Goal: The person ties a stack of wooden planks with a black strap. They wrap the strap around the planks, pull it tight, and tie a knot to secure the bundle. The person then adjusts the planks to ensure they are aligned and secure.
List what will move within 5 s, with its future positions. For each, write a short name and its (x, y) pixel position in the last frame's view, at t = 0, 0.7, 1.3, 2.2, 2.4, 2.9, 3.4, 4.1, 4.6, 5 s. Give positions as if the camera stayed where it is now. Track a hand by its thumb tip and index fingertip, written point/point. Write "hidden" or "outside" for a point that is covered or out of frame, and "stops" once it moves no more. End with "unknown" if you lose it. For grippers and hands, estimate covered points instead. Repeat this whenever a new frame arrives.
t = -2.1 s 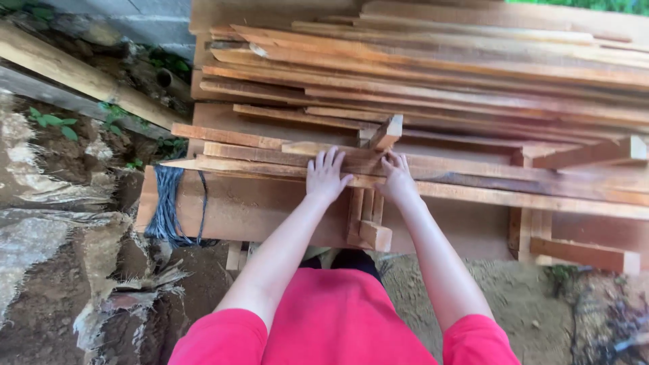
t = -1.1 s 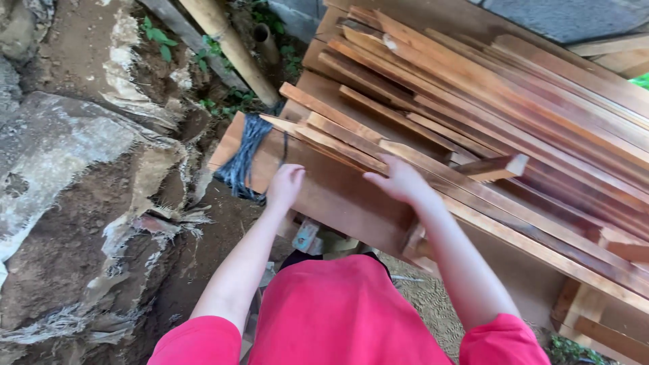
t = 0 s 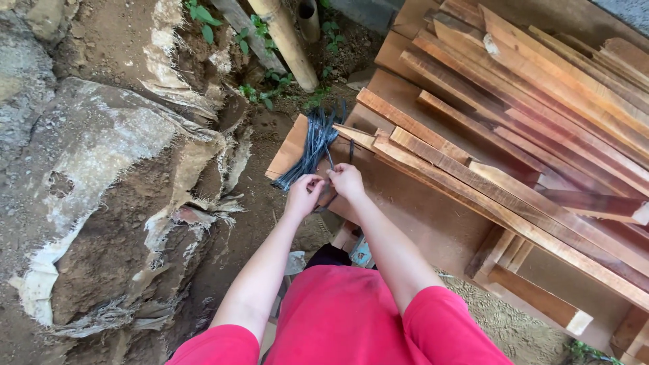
black plastic strap: (329, 154) (378, 168) (493, 154) (540, 195) (539, 202) (565, 233) (507, 167) (482, 157) (464, 231) (500, 237)
left hand: (324, 185)/(323, 181) (322, 180)/(319, 177) (324, 178)/(318, 177) (561, 227)/(542, 212) (564, 219)/(562, 216) (566, 245)/(559, 263) (473, 222)/(470, 227) (454, 202)/(468, 202) (470, 233)/(471, 237) (481, 247)/(475, 238)
right hand: (329, 174)/(330, 175) (406, 187)/(395, 189) (530, 201)/(521, 188) (538, 233)/(537, 222) (537, 249)/(524, 229) (575, 219)/(577, 196) (518, 180)/(511, 175) (523, 166)/(518, 184) (531, 185)/(529, 190) (530, 217)/(525, 212)

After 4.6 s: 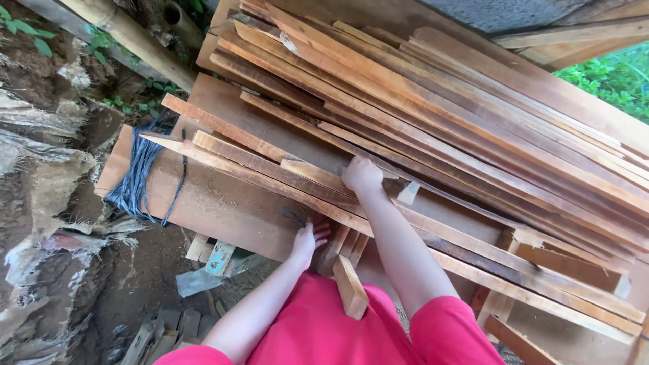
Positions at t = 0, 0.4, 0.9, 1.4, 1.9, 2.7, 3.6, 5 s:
black plastic strap: (300, 219) (325, 220) (331, 199) (346, 175) (338, 179) (335, 180) (334, 190) (337, 183)
left hand: (306, 221)/(316, 224) (311, 232)/(312, 224) (312, 244)/(320, 237) (331, 226)/(336, 227) (349, 169)/(343, 177) (338, 168)/(338, 174) (339, 186)/(337, 182) (340, 189)/(338, 194)
right hand: (350, 167)/(356, 171) (339, 197)/(339, 192) (343, 196)/(340, 192) (338, 177)/(338, 178) (337, 184)/(335, 181) (346, 173)/(341, 186) (346, 189)/(340, 181) (340, 171)/(340, 176)

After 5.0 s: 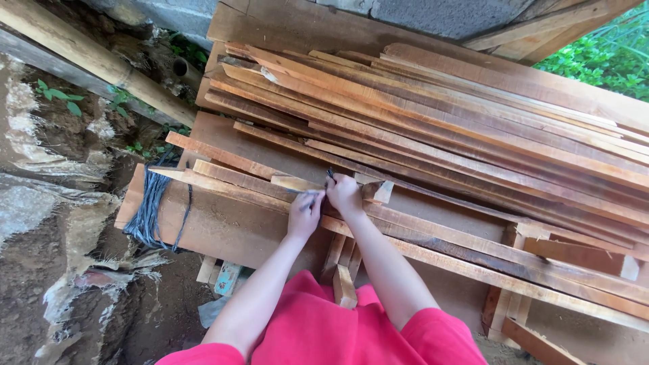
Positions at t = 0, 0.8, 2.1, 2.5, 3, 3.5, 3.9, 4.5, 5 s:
black plastic strap: (324, 191) (324, 189) (328, 180) (331, 178) (334, 191) (333, 197) (331, 197) (332, 195) (321, 177)
left hand: (324, 194)/(324, 199) (326, 190)/(324, 190) (331, 158)/(332, 172) (332, 180)/(328, 193) (334, 202)/(329, 208) (332, 204)/(328, 208) (333, 204)/(327, 209) (332, 203)/(327, 208) (323, 166)/(325, 182)

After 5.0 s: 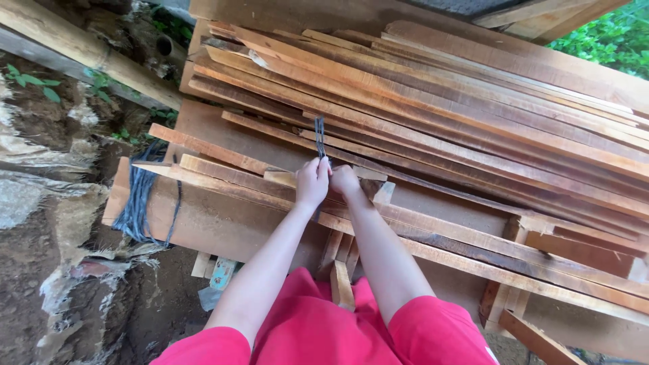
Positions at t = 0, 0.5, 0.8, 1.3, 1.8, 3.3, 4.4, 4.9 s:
black plastic strap: (322, 167) (327, 180) (325, 185) (325, 183) (324, 173) (329, 171) (327, 177) (327, 178)
left hand: (326, 159)/(327, 175) (327, 191)/(333, 198) (328, 192)/(333, 198) (326, 191)/(328, 205) (315, 153)/(320, 164) (329, 173)/(326, 166) stops
right hand: (328, 170)/(328, 175) (329, 164)/(329, 171) (331, 171)/(329, 179) (325, 173)/(329, 173) (325, 169)/(327, 171) (330, 164)/(328, 170) (333, 173)/(329, 170) (321, 184)/(325, 168)

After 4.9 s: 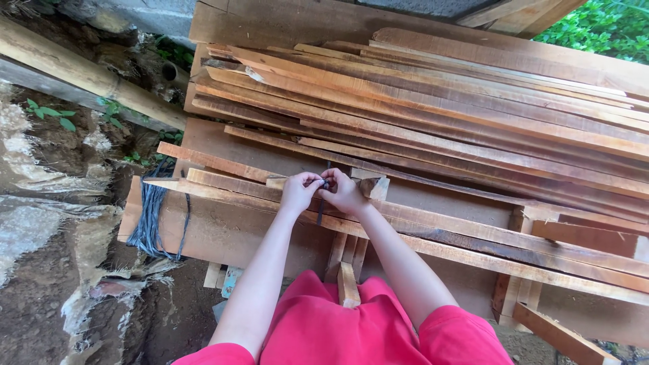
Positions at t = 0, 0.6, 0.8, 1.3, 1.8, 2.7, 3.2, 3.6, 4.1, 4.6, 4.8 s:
left hand: (322, 184)/(323, 180) (322, 184)/(322, 181) (322, 184)/(322, 181) (321, 183)/(321, 181) (318, 172)/(319, 171) (320, 188)/(318, 177) (326, 187)/(323, 183) (325, 181)/(321, 183) (327, 181)/(322, 182) (340, 237)/(331, 212) (341, 240)/(332, 211)
right hand: (317, 194)/(320, 179) (320, 190)/(321, 177) (323, 189)/(323, 177) (328, 187)/(330, 187) (333, 201)/(337, 202) (325, 199)/(335, 202) (327, 198)/(335, 202) (331, 201)/(334, 207) (331, 206)/(337, 211) (389, 245)/(417, 225) (394, 247)/(422, 225)

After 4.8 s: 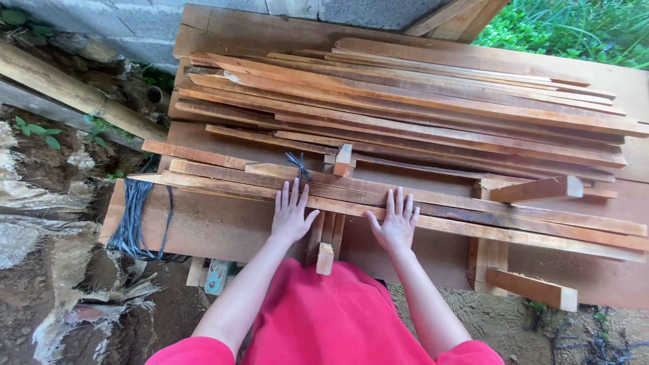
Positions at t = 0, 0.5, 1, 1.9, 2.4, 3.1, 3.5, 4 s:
black plastic strap: hidden hidden hidden hidden hidden (125, 204) (113, 210) (98, 202)
left hand: (318, 212)/(307, 186) (316, 220)/(306, 192) (318, 221)/(305, 194) (214, 239)/(216, 231) (116, 232)/(112, 228) (125, 222)/(125, 217) (98, 222)/(86, 217) (100, 216)/(100, 217)
right hand: (366, 213)/(390, 192) (368, 214)/(392, 191) (368, 215)/(391, 190) (346, 188)/(360, 177) (138, 217)/(144, 201) (134, 221)/(144, 214) (127, 211)/(138, 204) (113, 210)/(125, 205)

